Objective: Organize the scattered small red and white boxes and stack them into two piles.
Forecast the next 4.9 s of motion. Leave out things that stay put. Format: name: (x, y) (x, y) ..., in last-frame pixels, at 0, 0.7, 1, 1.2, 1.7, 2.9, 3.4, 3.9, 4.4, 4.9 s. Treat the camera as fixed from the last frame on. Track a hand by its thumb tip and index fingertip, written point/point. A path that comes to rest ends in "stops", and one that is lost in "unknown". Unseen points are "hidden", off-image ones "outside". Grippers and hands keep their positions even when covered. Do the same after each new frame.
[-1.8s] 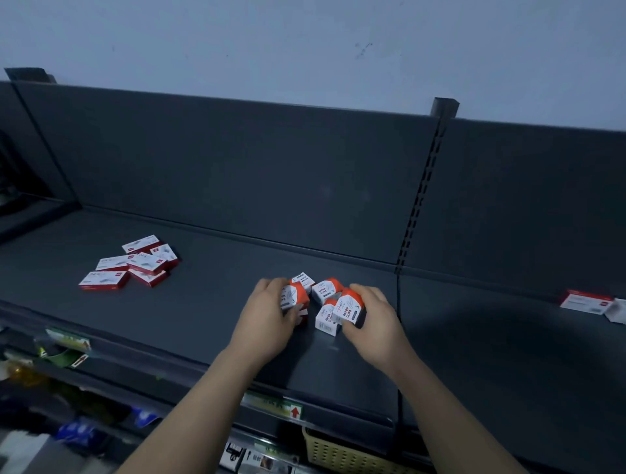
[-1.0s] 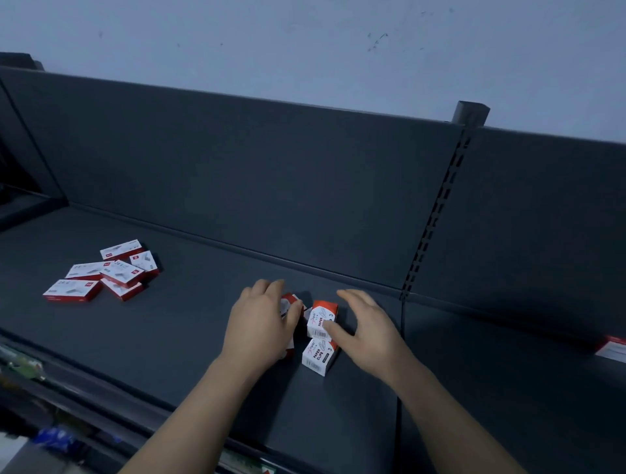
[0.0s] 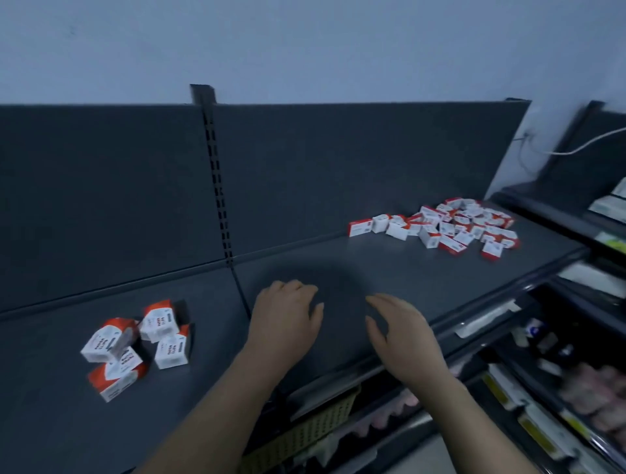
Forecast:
flat red and white box: (451, 245) (451, 245) (451, 245) (451, 245) (457, 246) (440, 258) (358, 308) outside outside outside
flat red and white box: (492, 250) (492, 250) (492, 250) (492, 250) (492, 250) (459, 253) (375, 277) (181, 383) outside outside
left hand: (323, 296)/(319, 281) (457, 267)/(443, 256) (462, 251)/(448, 237) (469, 242)/(456, 229) (473, 249)/(451, 226) (451, 276)/(442, 245) (372, 320)/(354, 300) outside outside outside
right hand: (368, 315)/(366, 295) (512, 286)/(504, 270) (515, 272)/(511, 258) (511, 261)/(507, 247) (512, 246)/(507, 233) (462, 256)/(454, 233) (378, 282)/(368, 270) (194, 386)/(173, 370) outside outside

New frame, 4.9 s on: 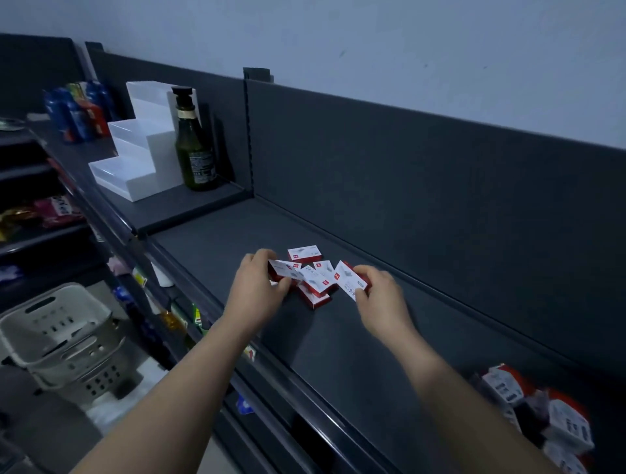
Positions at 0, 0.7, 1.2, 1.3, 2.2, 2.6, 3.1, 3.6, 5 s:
flat red and white box: (349, 280) (326, 267) hidden hidden hidden hidden hidden hidden hidden
left hand: (285, 274)/(276, 253) (291, 264)/(284, 252) (338, 266)/(339, 254) (359, 281)/(362, 260) outside unknown
right hand: (365, 286)/(352, 269) (340, 276)/(335, 283) (377, 289)/(388, 275) (396, 306)/(408, 290) unknown

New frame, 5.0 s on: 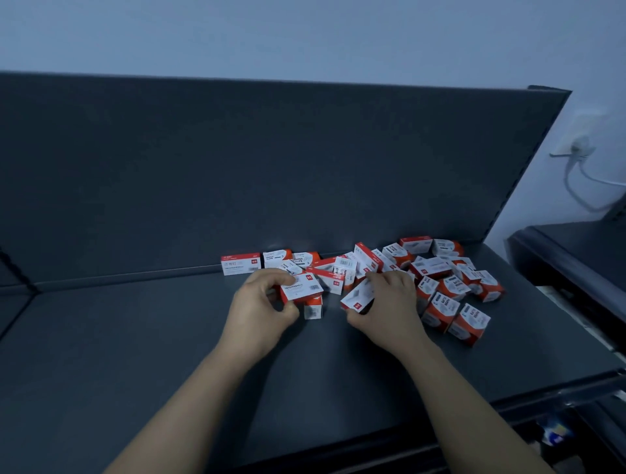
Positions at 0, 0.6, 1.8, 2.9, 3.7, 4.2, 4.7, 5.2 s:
flat red and white box: (301, 287) (113, 330) outside outside outside stops
flat red and white box: (359, 296) (184, 319) outside outside outside stops
left hand: (291, 303)/(297, 283) (86, 356)/(79, 320) outside outside outside outside (106, 355)/(134, 322) (228, 284)/(242, 264)
right hand: (347, 305)/(367, 270) (151, 355)/(182, 284) outside outside outside outside (176, 429)/(204, 398) (270, 341)/(284, 322)

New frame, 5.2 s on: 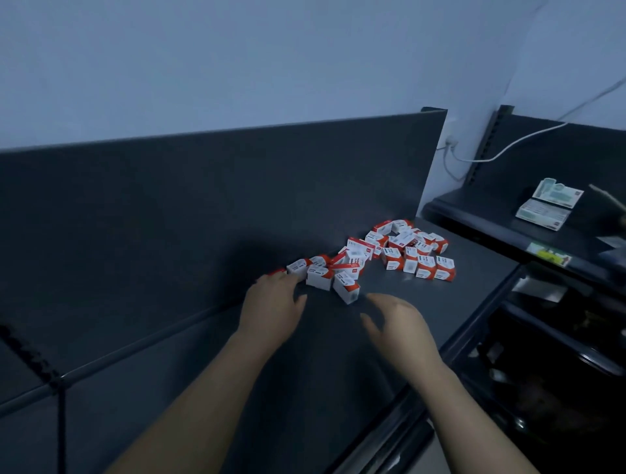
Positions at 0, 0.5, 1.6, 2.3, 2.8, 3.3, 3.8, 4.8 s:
chunky orange and white box: (319, 278) (323, 278) (83, 457) outside outside outside stops
chunky orange and white box: (346, 287) (345, 284) (160, 376) outside outside outside stops
left hand: (305, 290)/(303, 273) (315, 275)/(320, 256) (80, 449)/(86, 446) outside outside outside outside (345, 315)/(335, 294)
right hand: (365, 315)/(362, 301) (351, 280)/(349, 274) (171, 386)/(149, 367) outside outside outside outside/(120, 443) (425, 327)/(414, 309)

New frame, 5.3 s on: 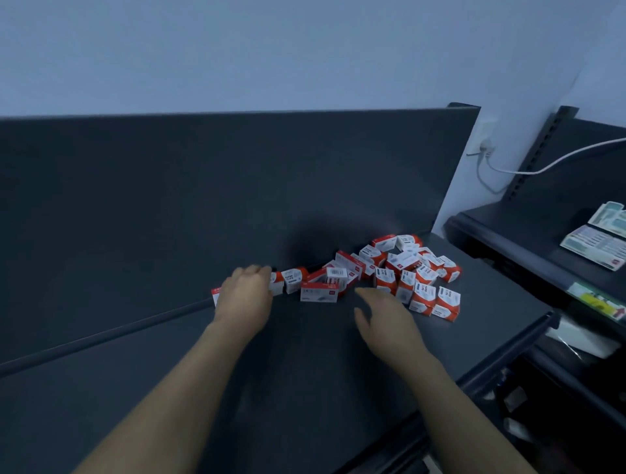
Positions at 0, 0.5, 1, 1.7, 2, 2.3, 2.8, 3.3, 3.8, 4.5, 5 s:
chunky orange and white box: (276, 283) (279, 288) (269, 282) outside outside hidden outside outside outside outside outside
chunky orange and white box: (336, 276) (335, 273) (333, 263) (123, 409) outside outside outside outside outside stops
left hand: (261, 287)/(267, 278) (282, 285)/(279, 272) (273, 283)/(270, 273) outside/(2, 468) outside unknown
right hand: (356, 304)/(354, 282) (338, 276)/(333, 257) (337, 264)/(332, 243) (134, 407)/(98, 391) outside outside outside outside outside outside (287, 473)/(303, 410)

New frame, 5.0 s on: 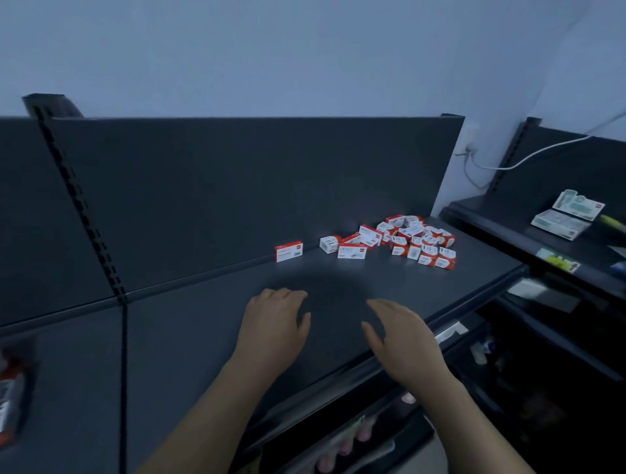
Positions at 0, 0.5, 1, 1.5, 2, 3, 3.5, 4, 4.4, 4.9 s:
flat red and white box: (289, 251) (289, 251) (300, 247) (303, 249) (269, 278) outside hidden hidden hidden hidden
flat red and white box: (352, 251) (352, 251) (352, 251) (349, 253) (301, 268) outside outside outside outside outside
left hand: (308, 309)/(307, 289) (314, 266)/(309, 249) (293, 251)/(296, 241) (302, 249)/(298, 246) (264, 282)/(269, 274) outside unknown
right hand: (363, 317)/(365, 292) (379, 279)/(380, 262) (365, 251)/(364, 238) (355, 251)/(351, 247) (310, 265)/(296, 258) outside outside outside outside outside

